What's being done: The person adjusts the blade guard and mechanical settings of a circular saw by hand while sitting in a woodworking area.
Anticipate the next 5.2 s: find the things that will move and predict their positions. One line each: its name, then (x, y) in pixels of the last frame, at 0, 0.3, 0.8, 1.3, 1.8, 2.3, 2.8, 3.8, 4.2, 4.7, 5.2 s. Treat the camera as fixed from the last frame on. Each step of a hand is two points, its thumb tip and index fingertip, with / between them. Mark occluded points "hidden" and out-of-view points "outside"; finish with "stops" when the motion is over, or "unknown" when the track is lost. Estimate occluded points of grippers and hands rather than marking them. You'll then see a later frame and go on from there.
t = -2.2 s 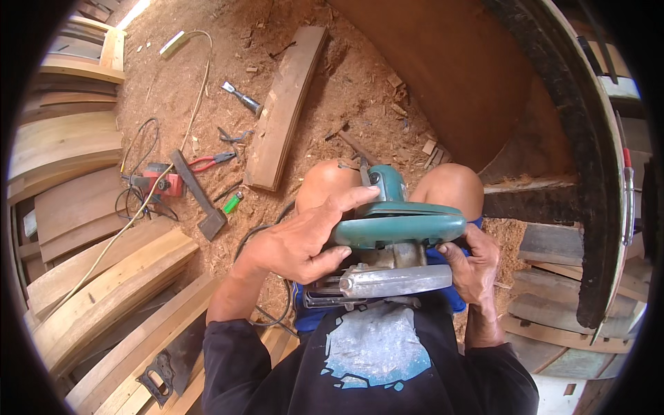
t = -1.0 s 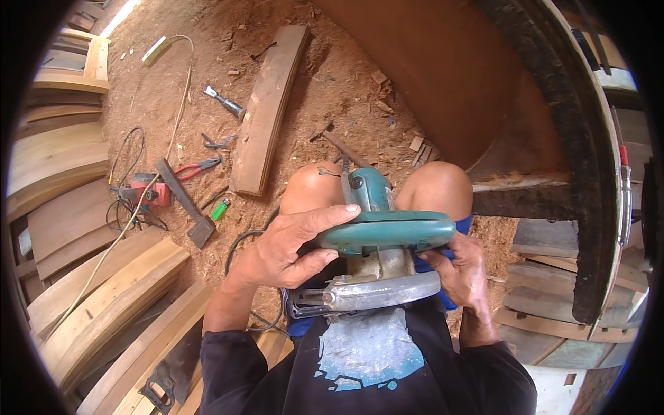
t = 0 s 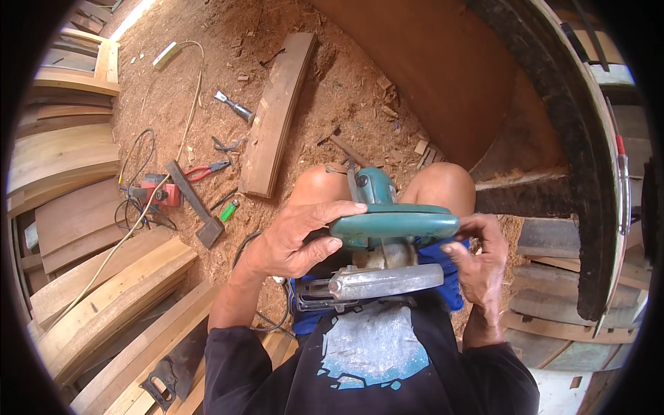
teal and silver circular saw: (384, 243) (383, 245) (384, 242) (384, 242) (388, 238) (391, 233) (387, 237) (368, 262) (364, 256) stops
left hand: (341, 246)/(358, 209) (345, 251)/(362, 214) (349, 254)/(362, 213) (346, 255)/(341, 234) (353, 254)/(337, 224) (356, 248)/(364, 201) (352, 252)/(339, 207) (327, 284)/(313, 213) (328, 275)/(321, 228) (325, 264)/(317, 221) (328, 272)/(310, 208)
right hand: (443, 243)/(455, 215) (437, 244)/(442, 211) (450, 238)/(450, 222) (448, 234)/(449, 219) (446, 238)/(454, 216) (443, 233)/(453, 211) (439, 239)/(451, 211) (412, 263)/(418, 209) (404, 261)/(398, 221) stops

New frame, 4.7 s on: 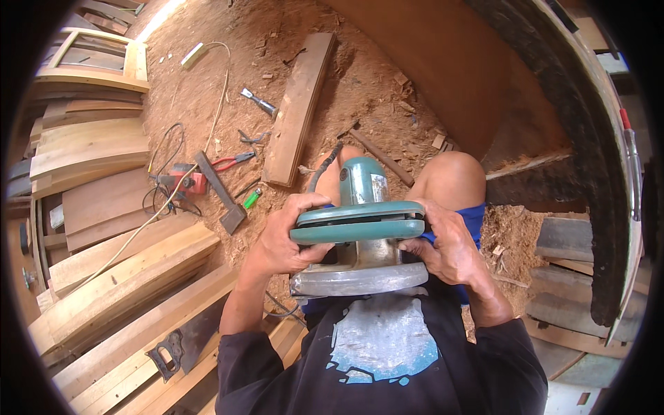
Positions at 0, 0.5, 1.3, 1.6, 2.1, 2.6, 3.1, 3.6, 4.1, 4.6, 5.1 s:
teal and silver circular saw: (363, 234) (363, 233) (367, 231) (371, 230) (355, 231) (348, 227) (342, 229) (348, 224) (351, 239) (354, 241) (357, 242)
left hand: (332, 243)/(325, 200) (334, 250)/(318, 187) (321, 250)/(323, 201) (376, 249)/(375, 199) (327, 252)/(331, 203) (324, 229)/(326, 188) (313, 232)/(320, 197) (327, 234)/(351, 189) (335, 258)/(357, 216) (327, 254)/(342, 219) (328, 252)/(366, 211)
right hand: (404, 245)/(403, 207) (404, 241)/(403, 204) (404, 242)/(400, 209) (401, 243)/(394, 208) (383, 247)/(374, 203) (373, 248)/(363, 195) (363, 247)/(358, 197) (374, 245)/(367, 199) (378, 256)/(372, 210) (387, 257)/(366, 204) (386, 251)/(359, 218)

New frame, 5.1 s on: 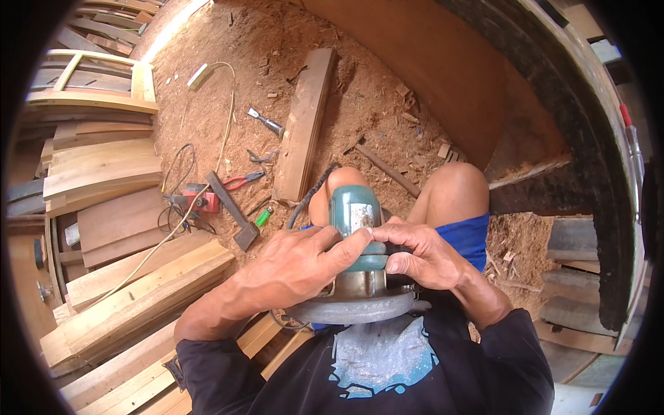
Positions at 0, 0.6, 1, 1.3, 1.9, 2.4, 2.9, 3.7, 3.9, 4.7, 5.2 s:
teal and silver circular saw: (358, 261) (340, 255) (332, 257) (331, 258) (332, 260) (332, 264) (336, 266) (334, 270) (340, 267) (353, 254) (366, 254)
left hand: (332, 270)/(365, 231) (307, 255)/(322, 217) (301, 255)/(298, 229) (309, 271)/(301, 246) (311, 266)/(305, 246) (323, 263)/(313, 237) (324, 271)/(318, 261) (333, 279)/(325, 265) (338, 270)/(330, 250) (327, 229)/(339, 221) (360, 271)/(354, 234)
right hand: (385, 270)/(361, 238) (374, 274)/(359, 231) (351, 275)/(342, 235) (352, 274)/(342, 238) (356, 276)/(345, 236) (349, 283)/(342, 239) (351, 285)/(340, 245) (335, 295)/(329, 253) (344, 290)/(337, 253) (353, 242)/(336, 221) (376, 247)/(350, 212)

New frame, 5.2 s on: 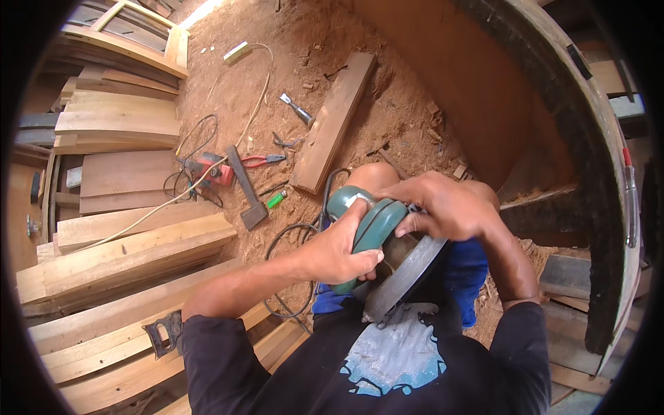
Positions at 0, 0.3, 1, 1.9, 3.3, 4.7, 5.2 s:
teal and silver circular saw: (388, 244) (384, 244) (391, 239) (425, 192) (429, 177) (386, 164) (394, 170)
left hand: (381, 257)/(378, 224) (385, 260)/(383, 228) (408, 241)/(402, 213) (409, 136)/(411, 144) (425, 153)/(425, 145) (328, 126)/(343, 131) (360, 183)/(377, 148)
right hand: (399, 238)/(379, 201) (403, 231)/(397, 202) (420, 209)/(413, 184) (437, 211)/(432, 185) (440, 205)/(448, 211) (372, 208)/(378, 165) (392, 205)/(387, 167)

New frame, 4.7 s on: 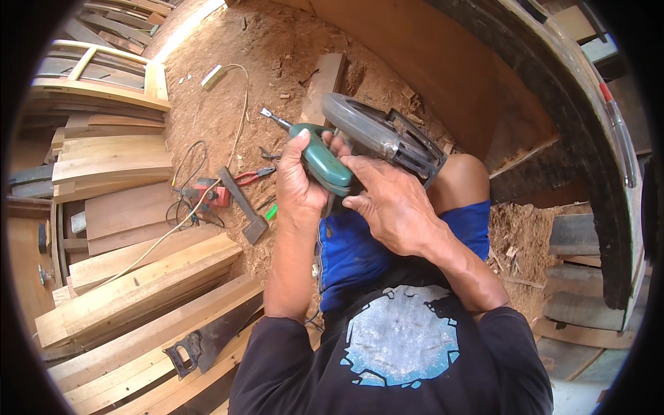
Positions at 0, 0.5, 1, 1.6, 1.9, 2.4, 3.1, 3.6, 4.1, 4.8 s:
teal and silver circular saw: (358, 156) (366, 159) (363, 148) (359, 147) (343, 148) (310, 163) (311, 183) (307, 180) (316, 179) (315, 173)
left hand: (298, 131)/(315, 132) (335, 178)/(346, 142) (337, 139)/(340, 121) (344, 143)/(345, 127) (321, 146)/(314, 131) (280, 182)/(277, 170) (291, 223)/(279, 208) (288, 217)/(278, 202) (299, 229)/(293, 204) (314, 206)/(295, 170)
right hand: (352, 200)/(347, 157) (371, 193)/(358, 158) (368, 187)/(372, 138) (368, 175)/(359, 134) (369, 212)/(373, 168) (332, 188)/(304, 194) (311, 213)/(290, 221) (312, 209)/(290, 211) (327, 275)/(325, 231) (339, 207)/(328, 177)

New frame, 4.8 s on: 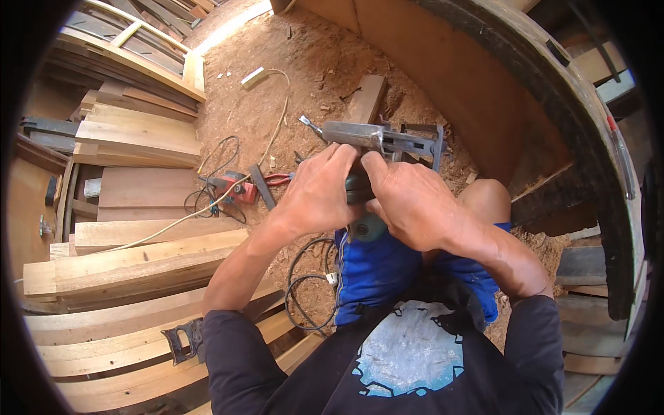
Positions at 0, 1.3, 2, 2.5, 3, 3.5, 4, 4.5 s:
teal and silver circular saw: (370, 171) (382, 172) (386, 178) (386, 178) (387, 175) (381, 178) (376, 186) (382, 218)
left hand: (362, 202)/(353, 165) (362, 178)/(369, 173) (367, 211)/(360, 189) (364, 225)/(364, 181) (372, 218)/(363, 178) (362, 217)/(353, 177) (314, 179)/(330, 169) (351, 223)/(339, 181)
right hand: (388, 205)/(383, 176) (388, 211)/(383, 189) (389, 222)/(381, 194) (386, 226)/(384, 185) (388, 219)/(384, 182) (395, 215)/(392, 188) (383, 244)/(380, 204) (372, 328)/(377, 265)

